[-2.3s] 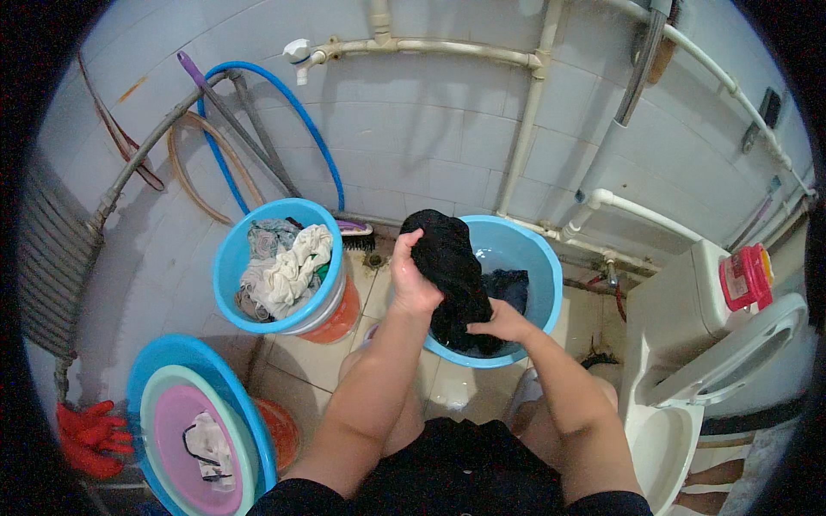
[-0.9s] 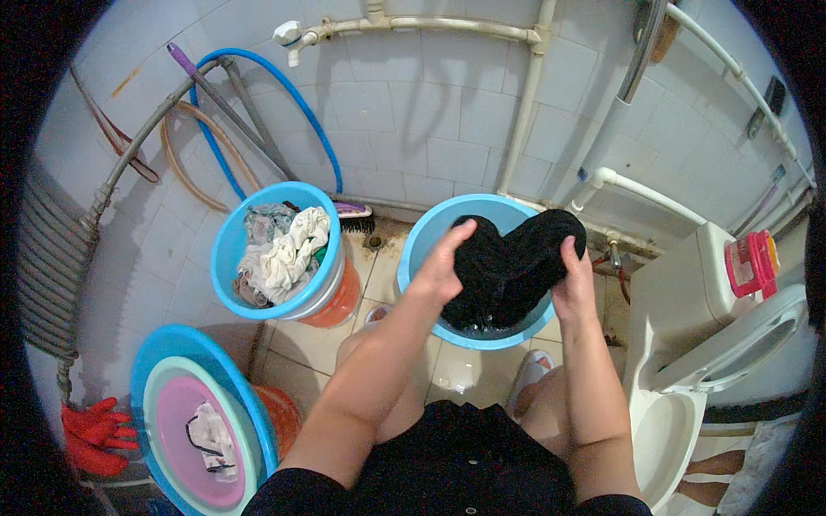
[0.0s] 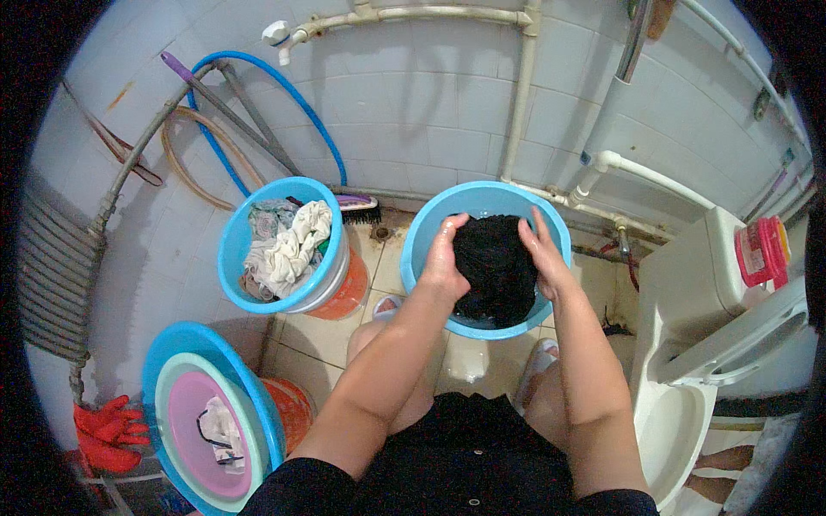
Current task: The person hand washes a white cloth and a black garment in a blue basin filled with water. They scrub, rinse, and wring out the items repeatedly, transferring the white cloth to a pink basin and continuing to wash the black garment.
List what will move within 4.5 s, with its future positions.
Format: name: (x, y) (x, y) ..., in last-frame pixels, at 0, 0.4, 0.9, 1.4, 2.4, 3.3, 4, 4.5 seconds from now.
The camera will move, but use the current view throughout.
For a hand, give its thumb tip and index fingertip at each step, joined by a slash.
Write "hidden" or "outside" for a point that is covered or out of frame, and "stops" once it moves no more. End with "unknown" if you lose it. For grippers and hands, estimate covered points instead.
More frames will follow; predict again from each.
black garment: (494, 267) (471, 258) (497, 273) (515, 255) (469, 250) (485, 260) (512, 266) (504, 273)
left hand: (467, 216)/(487, 220) (467, 213)/(483, 221) (476, 226)/(489, 230) (478, 237)/(476, 229) (447, 202)/(472, 207) (447, 209)/(468, 209) (478, 222)/(506, 234) (485, 234)/(504, 234)
right hand: (518, 224)/(526, 214) (460, 278)/(466, 248) (493, 262)/(513, 224) (558, 243)/(561, 214) (479, 288)/(485, 267) (501, 298)/(501, 261) (520, 268)/(527, 224) (506, 240)/(520, 234)

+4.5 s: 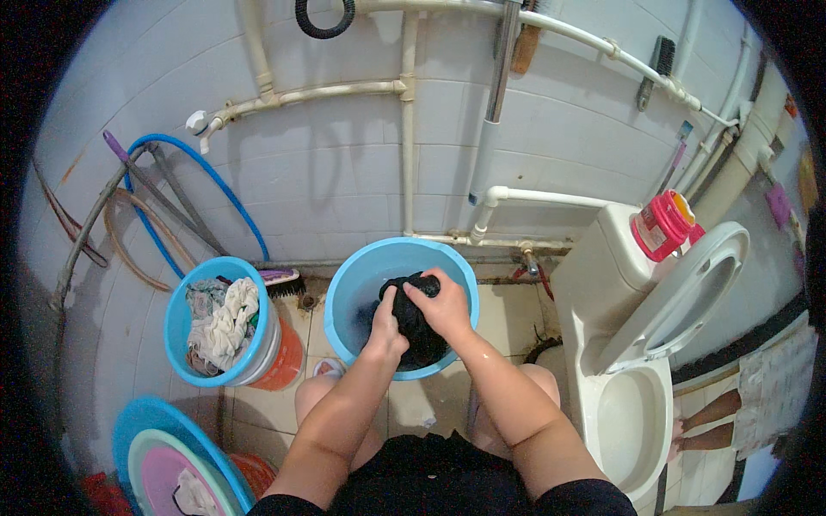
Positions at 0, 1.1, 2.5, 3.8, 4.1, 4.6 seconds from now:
black garment: (416, 316) (433, 318) (428, 327) (425, 335) (427, 337) (432, 332)
left hand: (393, 285)/(410, 282) (443, 307)/(429, 281) (431, 315)/(429, 291) stops
right hand: (408, 287)/(422, 279) (488, 240)/(459, 234) (488, 246)/(452, 232) (480, 253)/(447, 245) (479, 256)/(446, 247) (486, 252)/(455, 244)

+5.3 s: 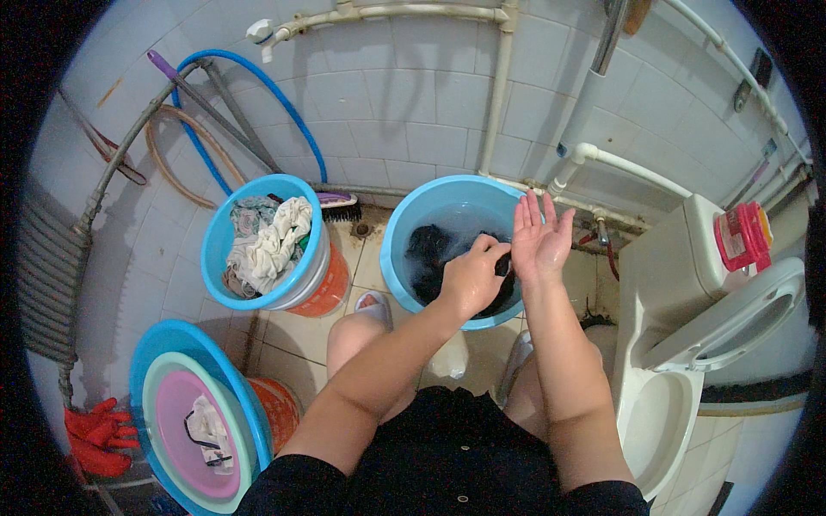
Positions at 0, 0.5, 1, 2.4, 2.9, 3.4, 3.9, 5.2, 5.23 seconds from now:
black garment: (499, 284) (496, 284) (466, 272) (474, 262) (461, 264) (473, 270) (456, 243) (471, 194) (467, 189)
left hand: (497, 271)/(504, 247) (494, 266)/(500, 244) (482, 226)/(483, 219) (452, 225)/(449, 228) (447, 231)/(462, 229) (452, 256)/(449, 236) (450, 212)/(469, 222) (469, 155)/(486, 148) (456, 144)/(476, 140)
right hand: (574, 210)/(542, 193) (569, 214)/(536, 198) (489, 256)/(493, 209) (475, 248)/(475, 229) (446, 242)/(462, 238) (490, 253)/(485, 228) (436, 274)/(442, 258) (487, 260)/(480, 240) (491, 250)/(484, 240)

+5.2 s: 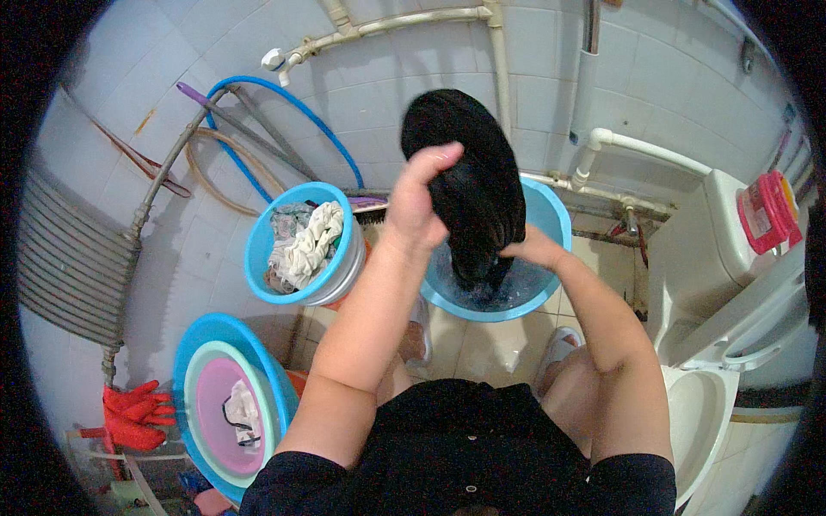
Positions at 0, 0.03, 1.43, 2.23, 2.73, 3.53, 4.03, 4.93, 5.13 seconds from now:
black garment: (474, 187) (469, 183) (465, 235) (495, 247) (492, 258) (487, 254) (496, 268) (481, 242) (496, 253)
left hand: (447, 150)/(466, 142) (434, 142)/(456, 135) (454, 214)/(478, 207) (473, 255)/(461, 226) (477, 227)/(470, 232) (482, 233)/(494, 236) (473, 273)/(479, 237) (463, 215)/(490, 211) (474, 230)/(493, 229)
right hand: (504, 252)/(499, 233) (507, 242)/(503, 233) (458, 290)/(451, 268) (520, 248)/(511, 208) (508, 247)/(497, 226) (481, 214)/(491, 202) (520, 271)/(507, 239) (463, 253)/(459, 234) (491, 211)/(500, 196)

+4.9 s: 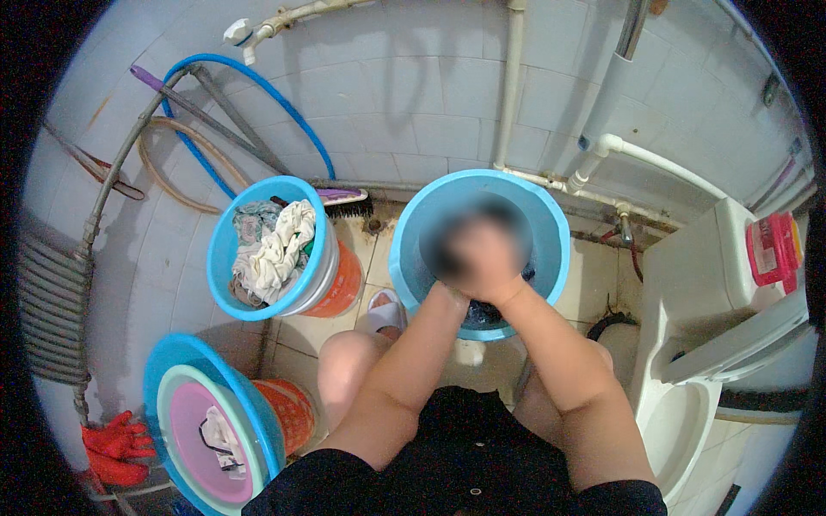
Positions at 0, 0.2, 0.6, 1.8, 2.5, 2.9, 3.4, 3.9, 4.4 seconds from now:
black garment: (475, 252) (489, 261) (485, 236) (492, 220) (475, 264) (485, 285) (463, 236) (483, 255) (480, 276)
left hand: (454, 220)/(483, 216) (464, 234)/(484, 233) (513, 233)/(507, 217) (501, 176)/(513, 155) (450, 236)/(433, 200) (468, 263)/(464, 246) (439, 190)/(472, 192) (459, 225)/(464, 231) (448, 284)/(451, 254)
right hand: (455, 265)/(453, 244) (487, 216)/(495, 199) (495, 308)/(494, 266) (499, 273)/(493, 248) (525, 239)/(517, 208) (504, 267)/(513, 247) (452, 299)/(449, 266) (500, 206)/(507, 199) (501, 281)/(504, 236)

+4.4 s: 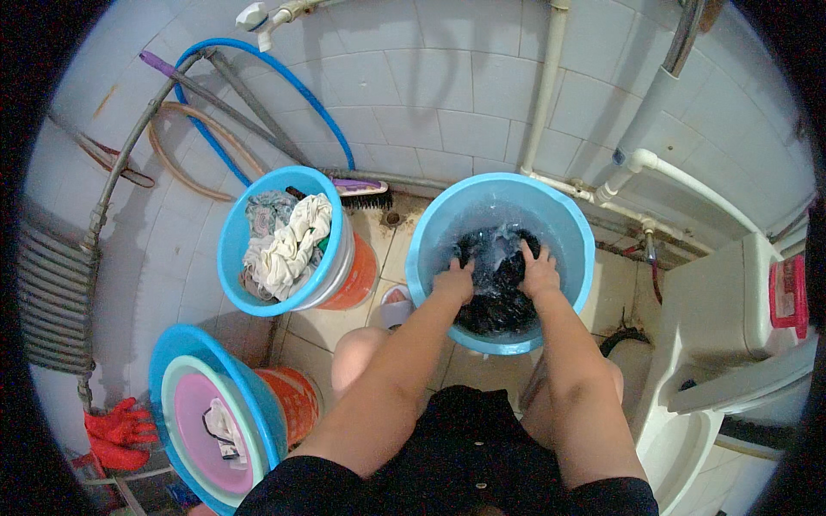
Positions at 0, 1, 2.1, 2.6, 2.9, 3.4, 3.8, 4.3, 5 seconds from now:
black garment: (497, 281) (492, 252) (510, 275) (518, 279) (484, 266) (506, 269) (518, 272) (524, 271) (512, 279)
left hand: (465, 287)/(469, 256) (477, 212)/(509, 215) (474, 232)/(470, 213) (517, 250)/(508, 254) (479, 222)/(495, 229) (485, 243)/(480, 255) (480, 274)/(472, 259) (508, 245)/(508, 247) (493, 280)/(492, 237)
right hand: (519, 288)/(524, 242) (467, 280)/(467, 246) (580, 250)/(568, 229) (559, 237)/(550, 213) (511, 285)/(517, 252) (589, 213)/(572, 209) (588, 232)/(588, 213) (578, 231)/(579, 203) (536, 231)/(535, 227)

